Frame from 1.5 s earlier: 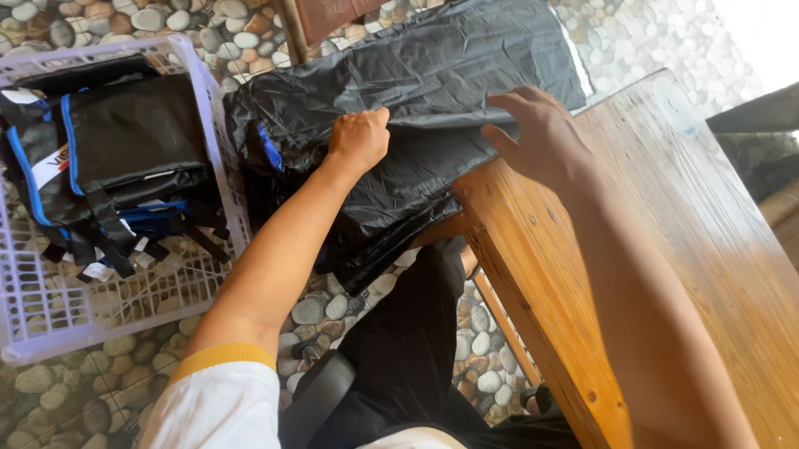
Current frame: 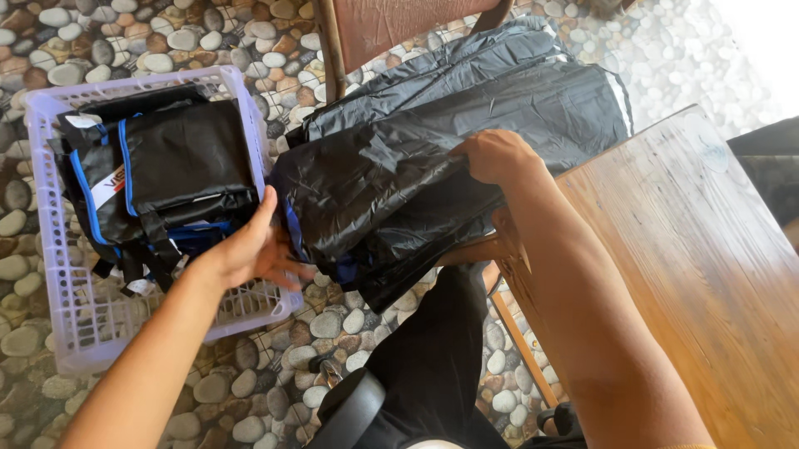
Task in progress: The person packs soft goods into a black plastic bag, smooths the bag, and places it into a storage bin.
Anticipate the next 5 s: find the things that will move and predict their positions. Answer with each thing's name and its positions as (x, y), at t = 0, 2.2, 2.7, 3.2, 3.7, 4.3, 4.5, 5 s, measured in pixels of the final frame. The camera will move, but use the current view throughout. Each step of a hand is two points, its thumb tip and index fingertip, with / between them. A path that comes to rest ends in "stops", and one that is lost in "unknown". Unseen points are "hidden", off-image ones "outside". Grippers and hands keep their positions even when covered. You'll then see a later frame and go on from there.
black rain pants with blue waist and reflective cuffs: (449, 152) (333, 218) (678, 303) outside outside outside stops
left hand: (271, 179)/(306, 238) (81, 268)/(77, 269) (348, 152)/(347, 164) (637, 201)/(630, 187) (722, 263)/(719, 246) outside (756, 349)/(768, 304) (718, 320)/(734, 289)
right hand: (475, 162)/(455, 156) (504, 156)/(492, 163) outside outside outside outside outside outside

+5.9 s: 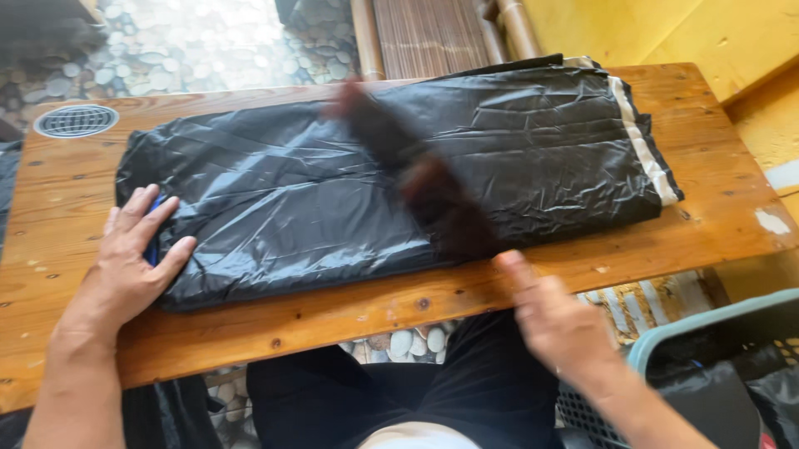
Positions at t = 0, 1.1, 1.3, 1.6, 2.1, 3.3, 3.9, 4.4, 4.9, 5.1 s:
black rain pants with blue waist and reflective cuffs: (399, 181) (396, 183) (398, 176) (394, 171) (398, 170) (413, 127) (389, 185) stops
feather duster with orange-red handle: (443, 210) (671, 69) (671, 69) (671, 69) (671, 69) (671, 69) (671, 69) (574, 177) (307, 222) (238, 302)
left hand: (188, 246)/(175, 203) (175, 156)/(138, 183) (186, 147)/(169, 164) (175, 140)/(168, 152) (186, 157)/(190, 158) (160, 210)/(164, 217) (112, 282)/(146, 251) (194, 285)/(158, 238) (189, 279)/(162, 250) (181, 252)/(149, 209)
right hand: (531, 303)/(514, 261) (629, 143)/(664, 122) (604, 114)/(617, 129) (604, 101)/(595, 109) (609, 112)/(599, 116) (642, 122)/(641, 96) (707, 229)/(737, 207) (581, 269)/(602, 228) (379, 333)/(365, 273) (370, 369)/(343, 316)

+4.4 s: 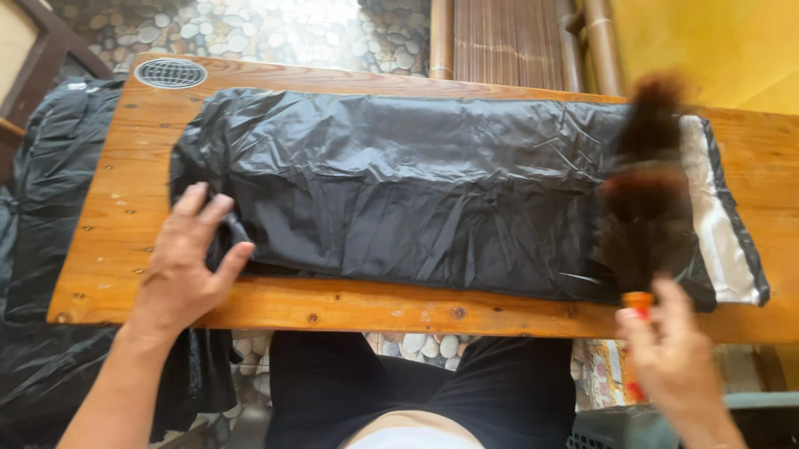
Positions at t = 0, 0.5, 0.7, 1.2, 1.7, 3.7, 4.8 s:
black rain pants with blue waist and reflective cuffs: (464, 197) (464, 197) (464, 197) (464, 197) (445, 195) (452, 29) (457, 224)
feather duster with orange-red handle: (644, 222) (355, 220) (278, 285) (750, 240) outside outside outside
left hand: (242, 248)/(218, 198) (238, 242)/(220, 210) (238, 216)/(218, 171) (264, 222)/(247, 177) (221, 157)/(183, 136) (122, 45)/(146, 48) (207, 223)/(227, 215)
right hand: (624, 316)/(656, 278) (404, 333)/(402, 272) (388, 366)/(374, 309) (731, 320)/(746, 285) (798, 291)/outside (746, 187)/(711, 187) (700, 249)/(687, 223)

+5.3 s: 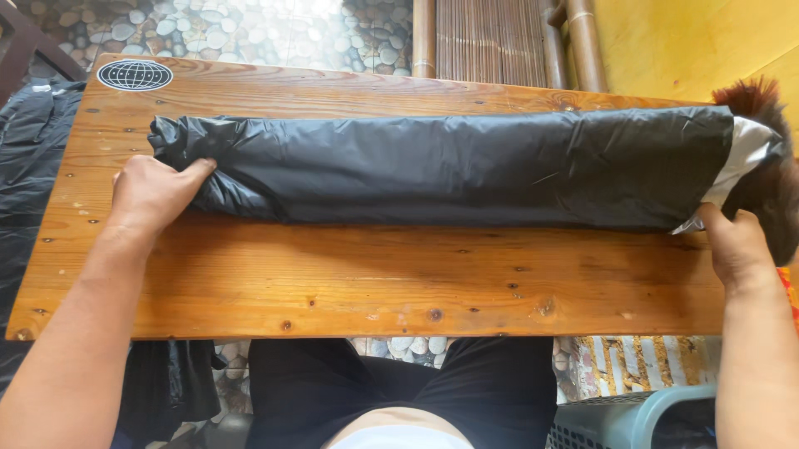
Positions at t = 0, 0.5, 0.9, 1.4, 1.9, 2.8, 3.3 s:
black rain pants with blue waist and reflective cuffs: (456, 170) (459, 166) (435, 170) (437, 169) (421, 172) (421, 170) (414, 168)
left hand: (212, 163)/(179, 206) (212, 159)/(172, 202) (212, 145)/(158, 151) (288, 158)/(278, 114) (262, 152)/(232, 114) (353, 129)/(326, 89) (446, 181)/(435, 130)
right hand: (702, 205)/(699, 208) (582, 182)/(600, 126) (563, 184)/(572, 155) (563, 185)/(570, 156) (586, 175)/(591, 154) (613, 174)/(623, 157) (614, 173)/(624, 156)

